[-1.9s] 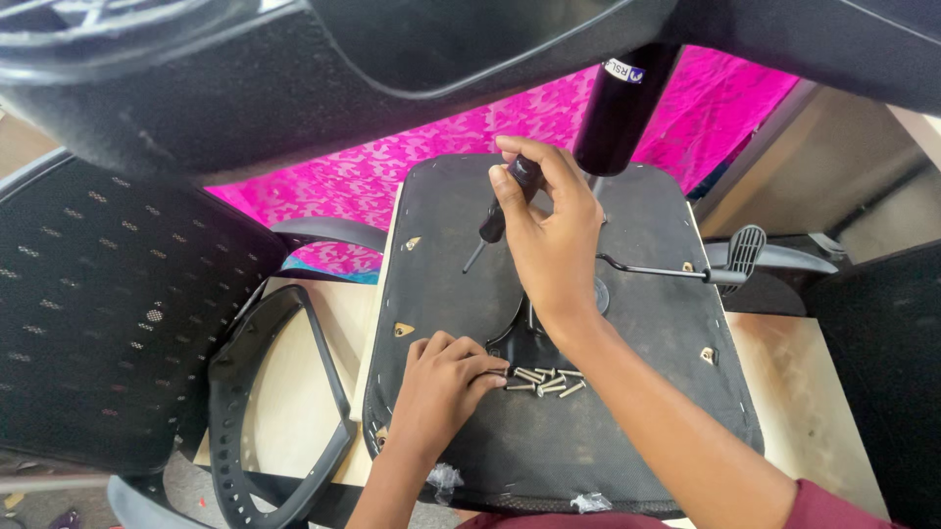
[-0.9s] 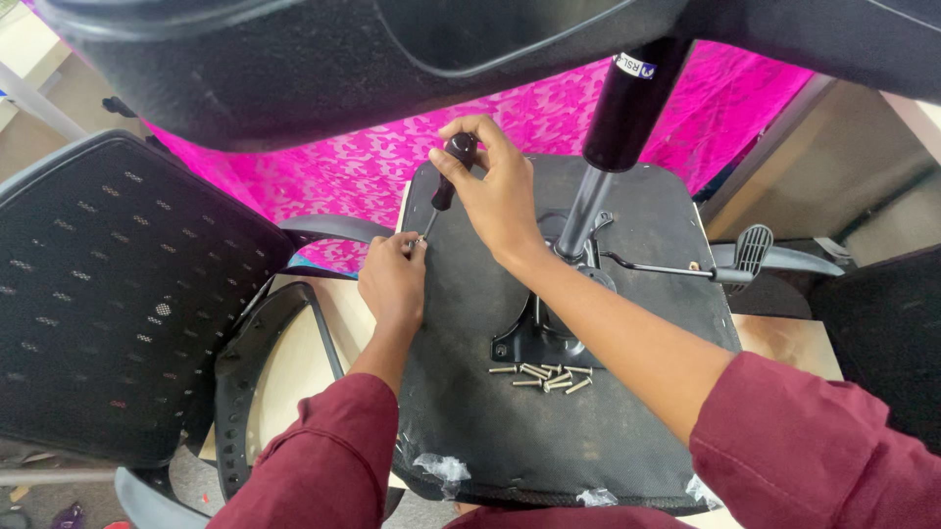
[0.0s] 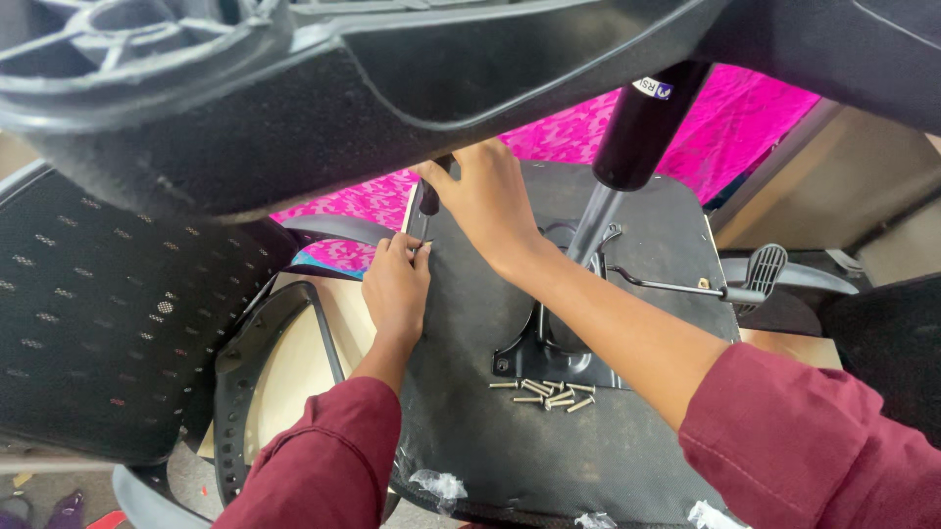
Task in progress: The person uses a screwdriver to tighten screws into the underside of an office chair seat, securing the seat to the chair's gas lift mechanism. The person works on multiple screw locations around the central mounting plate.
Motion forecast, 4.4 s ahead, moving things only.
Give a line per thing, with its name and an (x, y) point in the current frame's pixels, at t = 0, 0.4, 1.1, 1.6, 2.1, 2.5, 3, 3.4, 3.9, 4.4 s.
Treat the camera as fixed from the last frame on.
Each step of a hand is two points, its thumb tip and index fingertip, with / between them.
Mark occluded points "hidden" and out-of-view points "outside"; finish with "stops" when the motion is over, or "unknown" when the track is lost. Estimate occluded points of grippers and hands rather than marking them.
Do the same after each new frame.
right hand: (415, 166)/(423, 154) (420, 153)/(427, 132) (439, 159)/(446, 157) (438, 157)/(440, 156) (440, 156)/(447, 160) (443, 155)/(451, 154) (446, 157)/(452, 151) (447, 159)/(453, 148) (441, 156)/(445, 151) (440, 169)/(444, 161)

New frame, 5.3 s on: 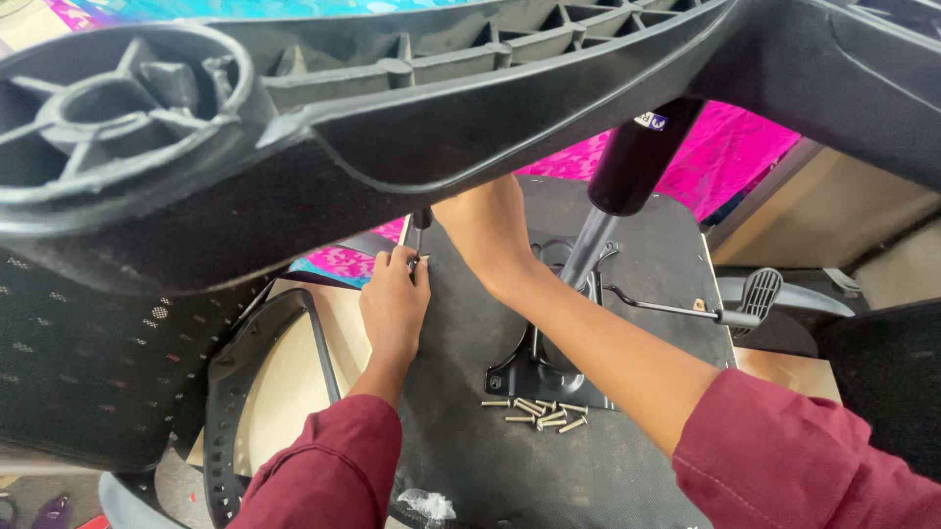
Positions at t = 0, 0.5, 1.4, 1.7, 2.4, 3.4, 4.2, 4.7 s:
right hand: (436, 181)/(440, 173) (428, 178)/(430, 163) (419, 188)/(427, 177) (430, 177)/(432, 182) (433, 187)/(437, 180) (427, 181)/(429, 188) (421, 181)/(428, 182) (414, 192)/(421, 179)

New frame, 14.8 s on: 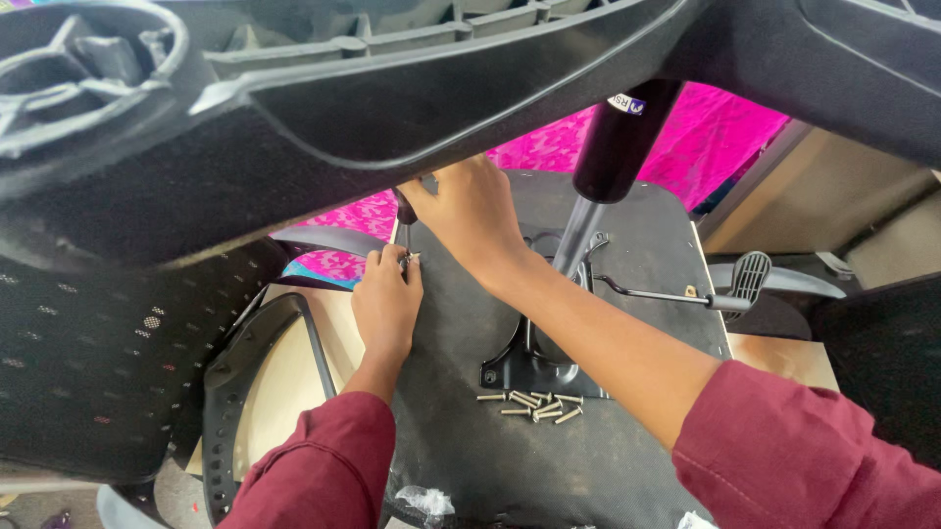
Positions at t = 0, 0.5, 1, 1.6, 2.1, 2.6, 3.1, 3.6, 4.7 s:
right hand: (402, 183)/(410, 181) (396, 181)/(403, 172) (412, 172)/(420, 176) (402, 186)/(407, 181) (403, 175)/(412, 182) (404, 164)/(412, 169) (402, 175)/(410, 172) (402, 181)/(408, 174) (398, 166)/(406, 162)

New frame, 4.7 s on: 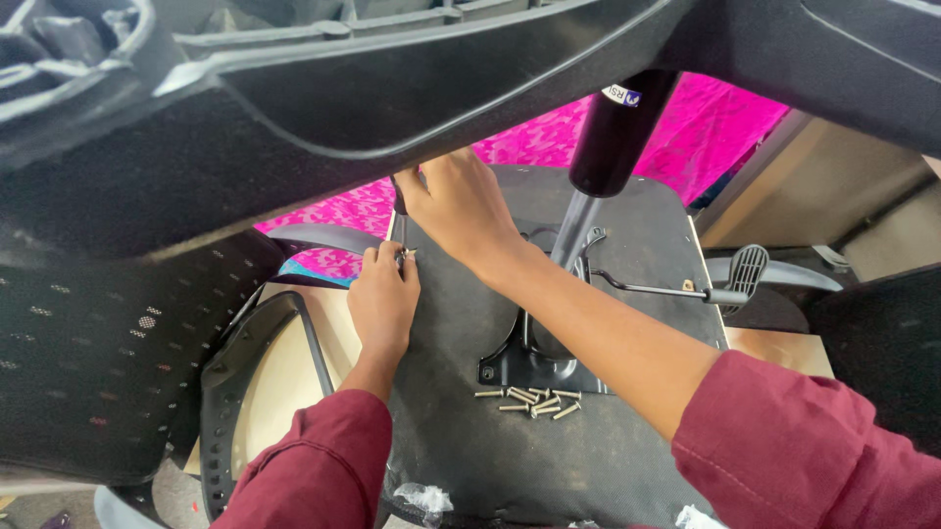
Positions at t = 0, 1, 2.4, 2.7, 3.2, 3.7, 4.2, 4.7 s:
right hand: (394, 161)/(402, 158) (386, 168)/(398, 159) (387, 172)/(394, 169) (386, 163)/(393, 164) (384, 164)/(396, 168) (388, 179)/(398, 178) (395, 172)/(402, 171) (407, 163)/(413, 164)

